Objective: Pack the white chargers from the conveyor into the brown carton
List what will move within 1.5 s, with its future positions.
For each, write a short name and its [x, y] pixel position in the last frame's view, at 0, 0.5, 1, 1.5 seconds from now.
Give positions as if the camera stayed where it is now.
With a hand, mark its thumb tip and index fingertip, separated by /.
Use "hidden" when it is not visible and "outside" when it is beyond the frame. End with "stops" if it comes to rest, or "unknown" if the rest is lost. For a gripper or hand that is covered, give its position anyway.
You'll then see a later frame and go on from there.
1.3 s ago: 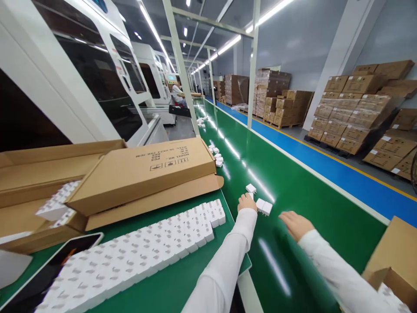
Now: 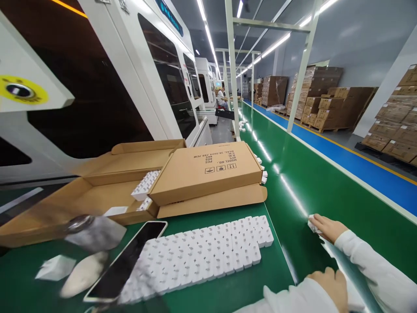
bunch of white chargers: [282, 275] outside outside [242, 312]
white charger: [314, 225] outside [259, 307] [267, 302]
left hand: outside/[338, 280] outside/[238, 305] outside/[238, 295] outside/[248, 301]
right hand: [316, 227]/[309, 223] outside/[248, 302] [260, 261]/[253, 245] outside/[258, 289]

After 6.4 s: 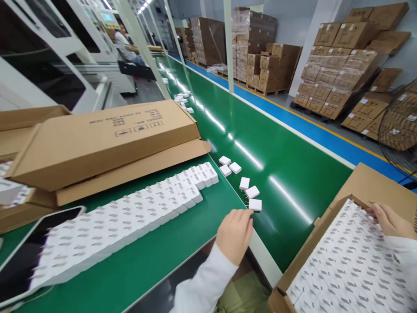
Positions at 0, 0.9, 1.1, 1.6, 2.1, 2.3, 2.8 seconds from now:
pair of white chargers: [254, 199] [269, 228] [232, 236] [216, 227] [202, 220] [196, 223] [196, 223]
white charger: [244, 183] [251, 198] [253, 193] [232, 203] [206, 216] stops
white charger: [235, 168] [235, 168] [235, 168] [249, 179] [219, 210] stops
white charger: [225, 161] [225, 161] [225, 161] [225, 161] [225, 161] [238, 185] [263, 171]
left hand: [250, 219]/[256, 215] [268, 238]/[267, 217] [229, 251]/[234, 221] [194, 231]/[204, 211] [192, 233]/[196, 209] [219, 223]/[231, 214] [260, 204]/[261, 202]
right hand: [375, 206]/[370, 205] [265, 194]/[248, 197] [257, 194]/[251, 191] [251, 186]/[253, 178] [231, 210]/[221, 194] [246, 185]/[248, 179] [267, 172]/[267, 168]

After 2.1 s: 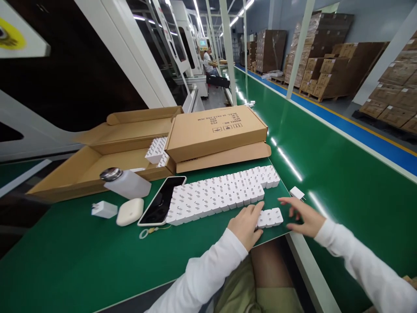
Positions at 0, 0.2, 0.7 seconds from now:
white charger: [297, 193] [299, 197] [338, 191]
left hand: [258, 229]/[262, 207] [292, 232]/[300, 227] [320, 226]/[319, 223]
right hand: [290, 220]/[281, 201] [303, 199]/[303, 192] [338, 193]/[335, 187]

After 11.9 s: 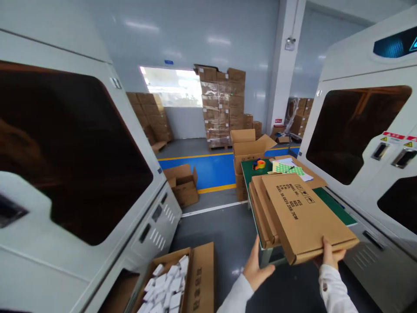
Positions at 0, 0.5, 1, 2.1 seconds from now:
brown carton filled with chargers: [306, 215] [291, 199] hidden hidden
left hand: [272, 268]/[260, 238] [315, 295]/[300, 258] unknown
right hand: [328, 241]/[344, 247] outside unknown

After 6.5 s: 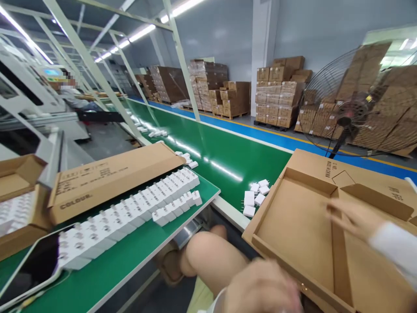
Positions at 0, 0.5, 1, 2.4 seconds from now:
bunch of three white chargers: [250, 204] [250, 204] [248, 204] [277, 212]

